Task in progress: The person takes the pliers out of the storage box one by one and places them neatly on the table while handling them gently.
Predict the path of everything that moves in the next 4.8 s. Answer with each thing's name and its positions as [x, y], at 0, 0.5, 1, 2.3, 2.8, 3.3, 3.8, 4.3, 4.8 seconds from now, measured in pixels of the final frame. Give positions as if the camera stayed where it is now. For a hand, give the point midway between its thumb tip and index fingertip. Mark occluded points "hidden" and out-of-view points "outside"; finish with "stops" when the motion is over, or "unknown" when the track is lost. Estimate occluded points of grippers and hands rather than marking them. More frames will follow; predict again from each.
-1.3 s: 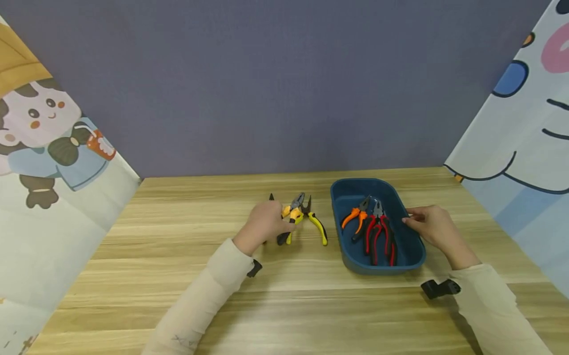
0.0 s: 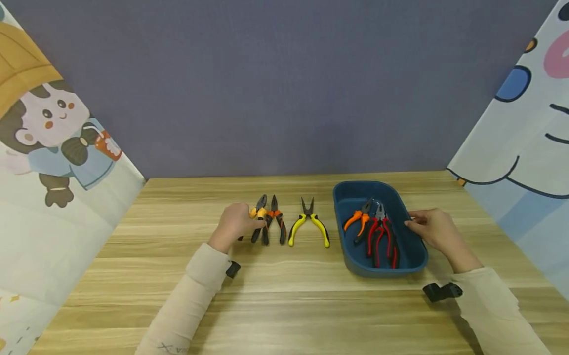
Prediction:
left hand: [258, 226] [254, 228] [254, 228] [257, 231] [256, 230] [258, 223] [279, 214] [310, 212] [350, 216]

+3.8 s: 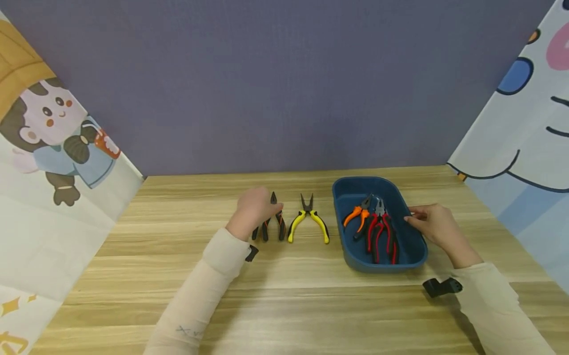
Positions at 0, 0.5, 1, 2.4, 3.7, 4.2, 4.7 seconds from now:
left hand: [278, 211] [309, 209] [349, 213] [370, 228] stops

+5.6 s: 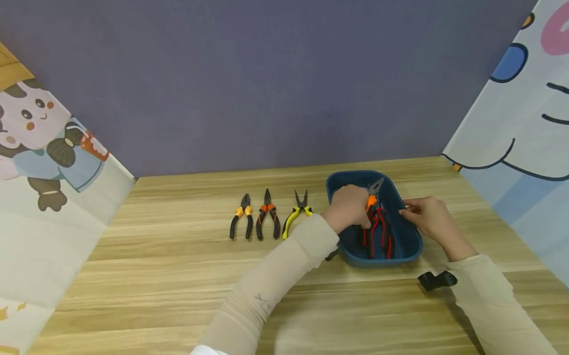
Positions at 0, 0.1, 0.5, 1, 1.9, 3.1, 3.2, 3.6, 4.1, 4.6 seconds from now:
orange-handled long-nose pliers: [369, 200] [370, 199] [368, 199] [346, 201] [312, 206] [257, 210] [254, 210] [241, 208] [228, 209] [224, 210]
left hand: [369, 222] [369, 221] [366, 223] [344, 230] [314, 234] [258, 235] [255, 234] [242, 231] [230, 231] [227, 232]

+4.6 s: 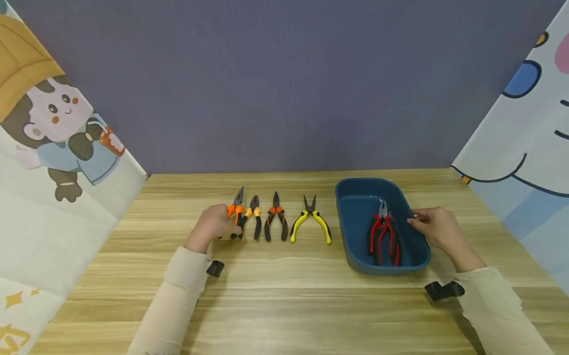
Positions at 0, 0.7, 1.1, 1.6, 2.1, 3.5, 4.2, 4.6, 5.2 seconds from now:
left hand: [236, 231] [233, 229] [231, 229] [232, 230] [232, 232] [266, 217] [318, 220] [343, 225] [374, 228]

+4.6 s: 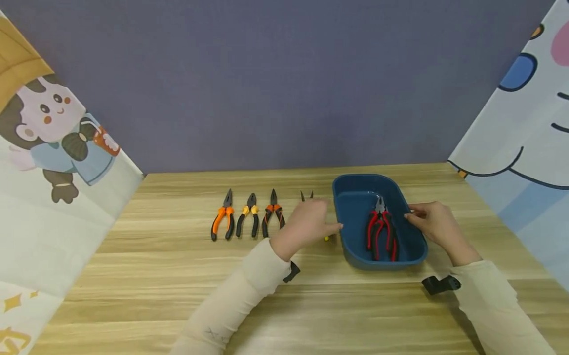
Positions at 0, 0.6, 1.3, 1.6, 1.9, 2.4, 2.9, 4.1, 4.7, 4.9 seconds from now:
red and black combination pliers: [379, 217] [379, 217] [379, 217] [379, 217] [379, 217] [381, 216] [380, 216] [378, 208] [384, 199] [382, 197]
left hand: [340, 221] [371, 224] [382, 242] [388, 244] [389, 244] [392, 239] [391, 240] [383, 230] [383, 225] [380, 223]

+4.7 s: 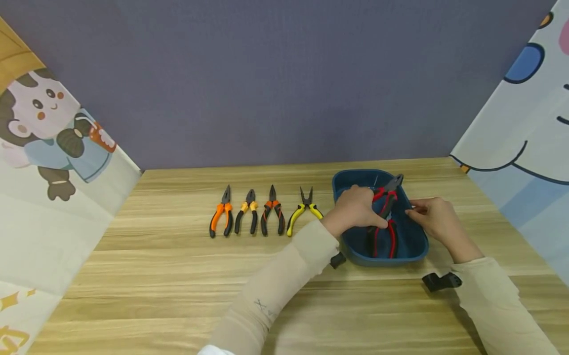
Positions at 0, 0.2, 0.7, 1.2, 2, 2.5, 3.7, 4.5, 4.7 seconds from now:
red and black combination pliers: [384, 196] [382, 194] [355, 194] [323, 198] [268, 209] [250, 210] [209, 205] [201, 207] [199, 209]
left hand: [383, 222] [380, 220] [350, 218] [320, 215] [262, 224] [241, 227] [205, 228] [199, 226] [199, 226]

